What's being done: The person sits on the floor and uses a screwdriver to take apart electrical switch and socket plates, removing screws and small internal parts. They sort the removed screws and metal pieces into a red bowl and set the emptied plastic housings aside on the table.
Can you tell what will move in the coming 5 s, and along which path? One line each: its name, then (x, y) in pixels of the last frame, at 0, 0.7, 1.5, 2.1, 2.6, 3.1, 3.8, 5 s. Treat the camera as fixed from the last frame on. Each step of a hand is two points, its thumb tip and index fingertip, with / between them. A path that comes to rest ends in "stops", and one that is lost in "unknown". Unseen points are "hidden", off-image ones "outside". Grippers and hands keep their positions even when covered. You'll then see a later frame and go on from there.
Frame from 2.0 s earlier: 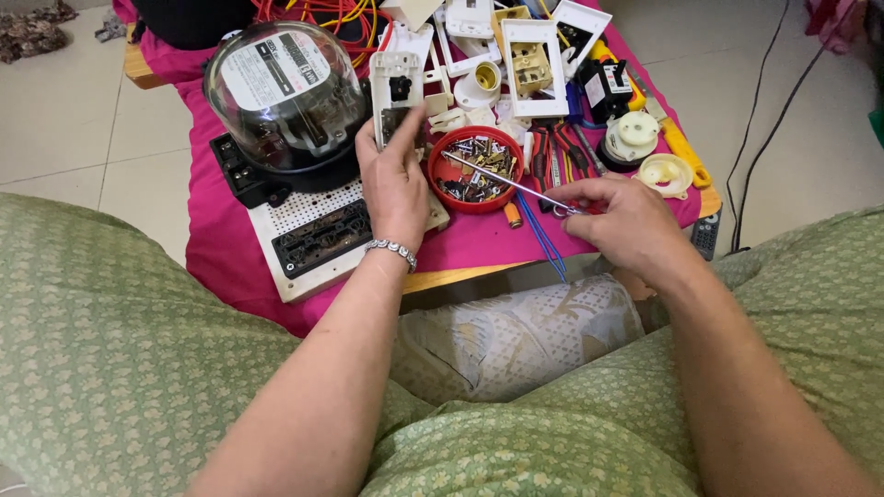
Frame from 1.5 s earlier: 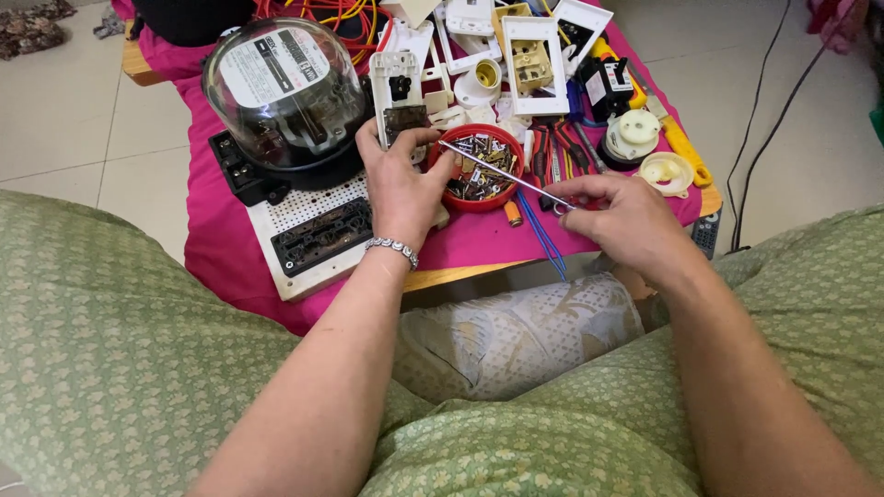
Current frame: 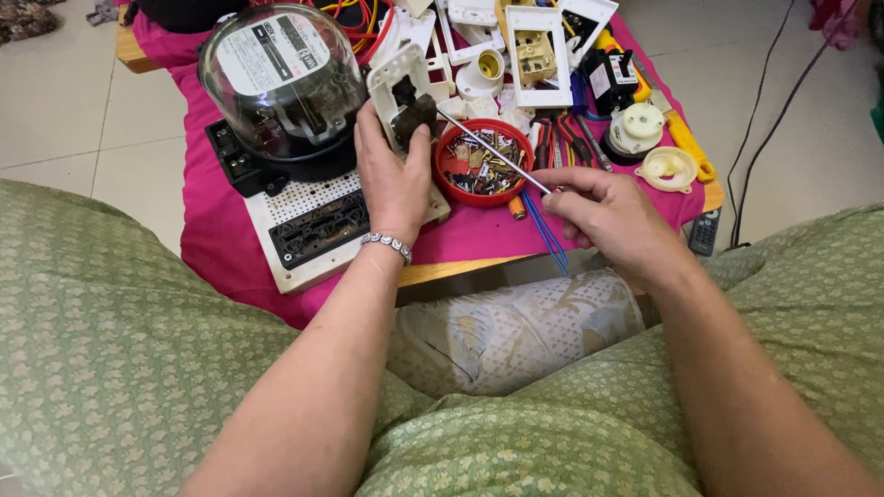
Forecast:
white socket plate with dark terminal block: (403, 97) (405, 104) (408, 106) (409, 107) (414, 111) (417, 110) (413, 103) (429, 106)
long screwdriver with red handle: (529, 178) (524, 166) (520, 174) (516, 181) (522, 194) (522, 193) (541, 208) (556, 205)
left hand: (422, 129)/(385, 95) (424, 127)/(393, 108) (428, 137)/(401, 103) (429, 130)/(399, 96) (431, 140)/(406, 100) (438, 139)/(409, 99) (436, 129)/(399, 100) (441, 136)/(425, 96)
right hand: (549, 204)/(538, 181) (553, 187)/(537, 166) (528, 221)/(526, 175) (540, 203)/(524, 188) (525, 213)/(520, 189) (524, 211)/(526, 208) (544, 225)/(548, 221) (558, 220)/(560, 225)

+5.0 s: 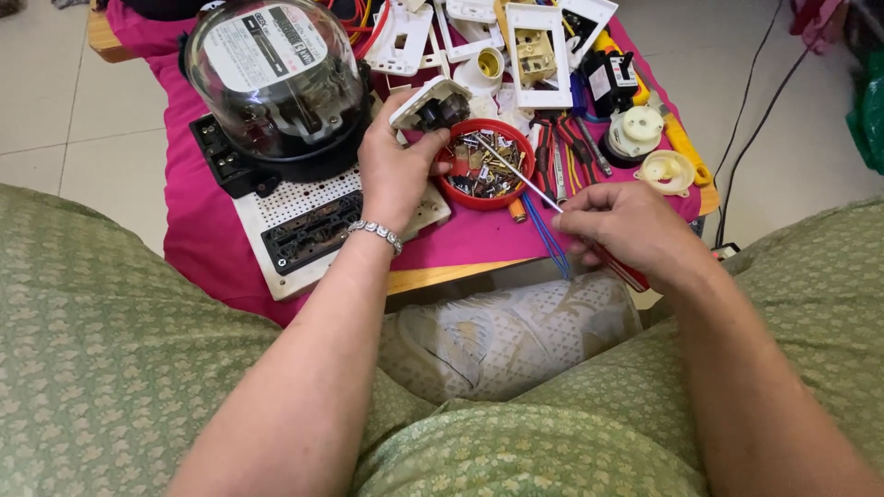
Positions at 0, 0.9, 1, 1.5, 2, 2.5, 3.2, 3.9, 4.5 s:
white socket plate with dark terminal block: (431, 106) (436, 108) (430, 101) (418, 91) (455, 111) (457, 126) (403, 94) (412, 97) (419, 100)
long screwdriver with red handle: (558, 210) (559, 208) (559, 208) (555, 183) (535, 190) (530, 158) (506, 181) (501, 191) (508, 192)
left hand: (443, 138)/(427, 96) (445, 137)/(439, 93) (440, 135)/(426, 94) (426, 103)/(419, 102) (464, 118)/(410, 100) (482, 149)/(448, 131) (418, 121)/(397, 85) (422, 127)/(405, 92) (425, 132)/(410, 91)
right hand: (560, 225)/(561, 229) (563, 221)/(564, 227) (563, 221)/(563, 227) (559, 189)/(549, 200) (524, 193)/(514, 170) (534, 179)/(529, 151) (528, 212)/(517, 186) (515, 219)/(512, 190) (526, 214)/(520, 196)

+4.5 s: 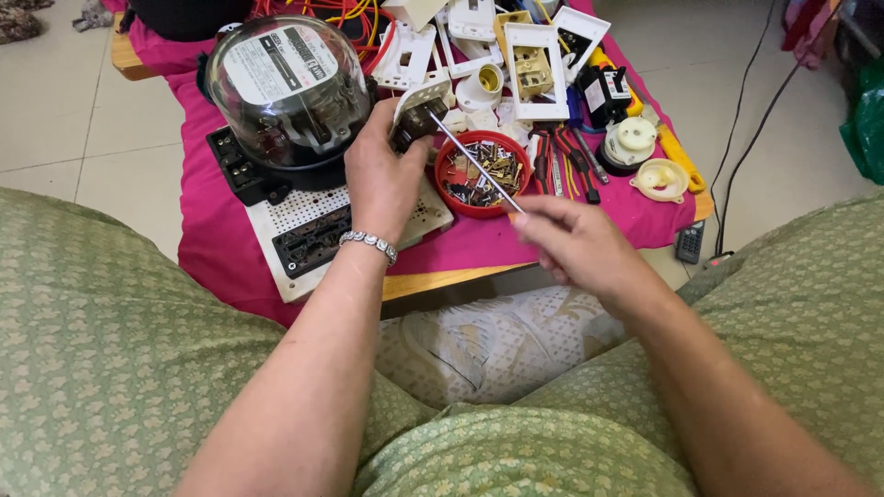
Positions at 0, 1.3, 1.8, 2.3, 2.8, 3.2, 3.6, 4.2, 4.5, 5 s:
white socket plate with dark terminal block: (421, 112) (437, 119) (443, 120) (446, 125) (443, 130) (443, 125) (414, 101) (422, 109) (423, 109) (427, 103)
long screwdriver with red handle: (508, 200) (539, 195) (534, 164) (490, 145) (490, 150) (493, 144) (527, 186) (510, 205) (515, 200) (517, 194)
left hand: (427, 142)/(413, 104) (436, 145)/(438, 92) (441, 146)/(439, 104) (437, 157)/(448, 110) (436, 160)/(445, 115) (435, 152)/(445, 106) (417, 134)/(398, 61) (424, 141)/(404, 91) (424, 141)/(408, 92) (434, 141)/(434, 99)
right hand: (525, 221)/(520, 204) (551, 226)/(544, 197) (502, 154)/(495, 165) (464, 127)/(464, 138) (462, 134)/(466, 140) (461, 144)/(468, 146) (527, 213)/(521, 170) (532, 211)/(505, 191) (525, 234)/(515, 195) (531, 224)/(516, 190)

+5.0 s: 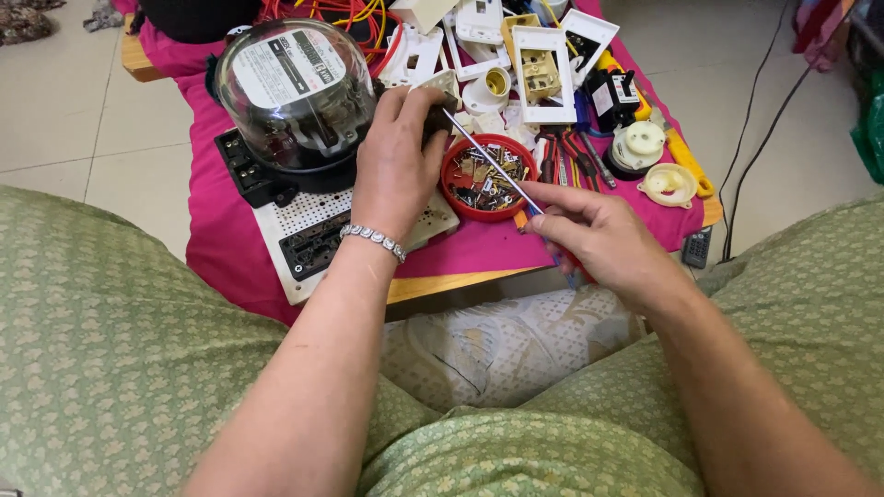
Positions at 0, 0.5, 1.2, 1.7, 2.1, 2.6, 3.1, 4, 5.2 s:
white socket plate with dark terminal block: (434, 102) (429, 104) (458, 132) (489, 129) (475, 161) (557, 152) (571, 133) (553, 136) (549, 135)
long screwdriver with red handle: (522, 193) (530, 180) (555, 168) (549, 179) (561, 142) (603, 145) (617, 124) (598, 122) (594, 118)
left hand: (440, 140)/(441, 98) (428, 132)/(426, 102) (442, 128)/(435, 115) (466, 124)/(451, 105) (448, 127)/(440, 122) (468, 132)/(476, 131) (474, 136)/(484, 137) (469, 132)/(468, 131) (463, 134)/(463, 136)
right hand: (536, 223)/(521, 189) (551, 223)/(535, 188) (558, 196)/(542, 172) (527, 157)/(526, 138) (555, 155)/(551, 140) (569, 159)/(581, 145) (586, 142)/(597, 130) (569, 145)/(579, 131) (564, 144)/(576, 130)

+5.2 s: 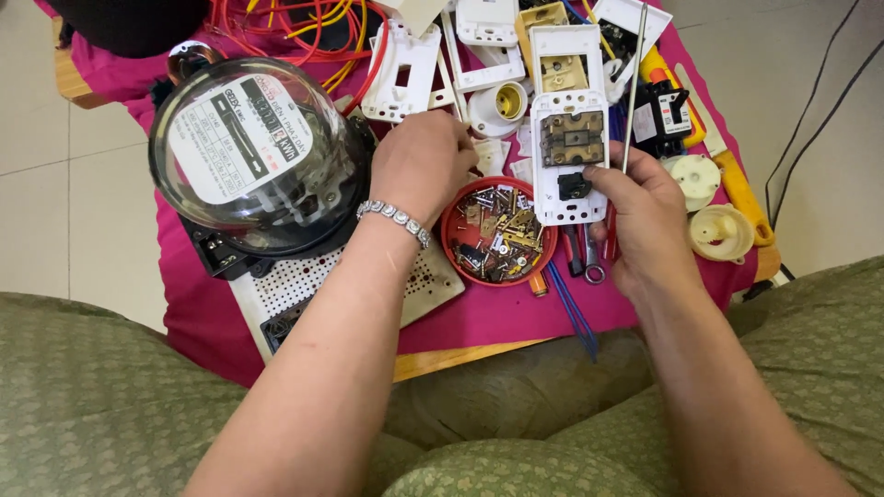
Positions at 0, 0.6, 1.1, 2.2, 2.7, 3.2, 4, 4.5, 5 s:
white socket plate with dark terminal block: (570, 157) (574, 158) (574, 157) (572, 159) (565, 167) (527, 187) (448, 178) (426, 160) (425, 162)
long screwdriver with red handle: (627, 138) (632, 137) (631, 139) (632, 140) (624, 147) (591, 151) (550, 209) (531, 260) (520, 281)
left hand: (466, 156)/(467, 155) (466, 147)/(466, 153) (480, 166)/(470, 164) (465, 177)/(463, 167) (450, 235)/(455, 229) (449, 192)/(449, 176) (451, 210)/(429, 172) (435, 190)/(408, 145) (429, 205)/(412, 143)
right hand: (589, 172)/(603, 149) (594, 174)/(608, 152) (593, 175)/(608, 151) (593, 172)/(607, 150) (586, 184)/(599, 160) (550, 194)/(565, 165) (545, 247)/(540, 192) (561, 316)/(554, 268) (565, 313)/(522, 275)

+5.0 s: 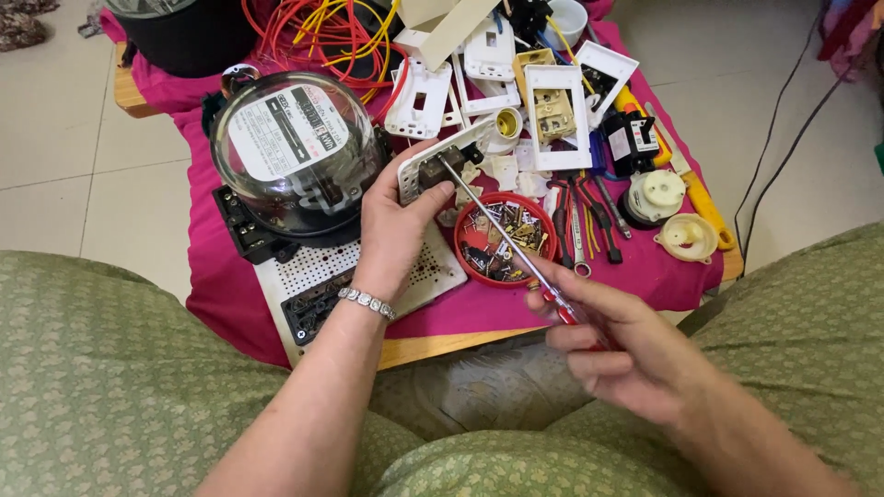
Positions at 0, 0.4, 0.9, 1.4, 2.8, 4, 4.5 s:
white socket plate with dark terminal block: (446, 159) (448, 161) (446, 157) (442, 150) (455, 162) (462, 171) (468, 169)
long screwdriver with red handle: (525, 260) (525, 262) (528, 258) (529, 255) (525, 276) (506, 144) (507, 164)
left hand: (448, 195)/(436, 143) (448, 196)/(439, 149) (448, 190)/(437, 143) (425, 162)/(434, 142) (448, 180)/(450, 155) (443, 169)/(451, 165) (440, 169)/(448, 171)
right hand: (564, 282)/(525, 258) (543, 290)/(528, 254) (546, 303)/(533, 257) (546, 298)/(536, 250) (539, 294)/(525, 298) (485, 191)/(489, 168) (466, 217)/(493, 174)

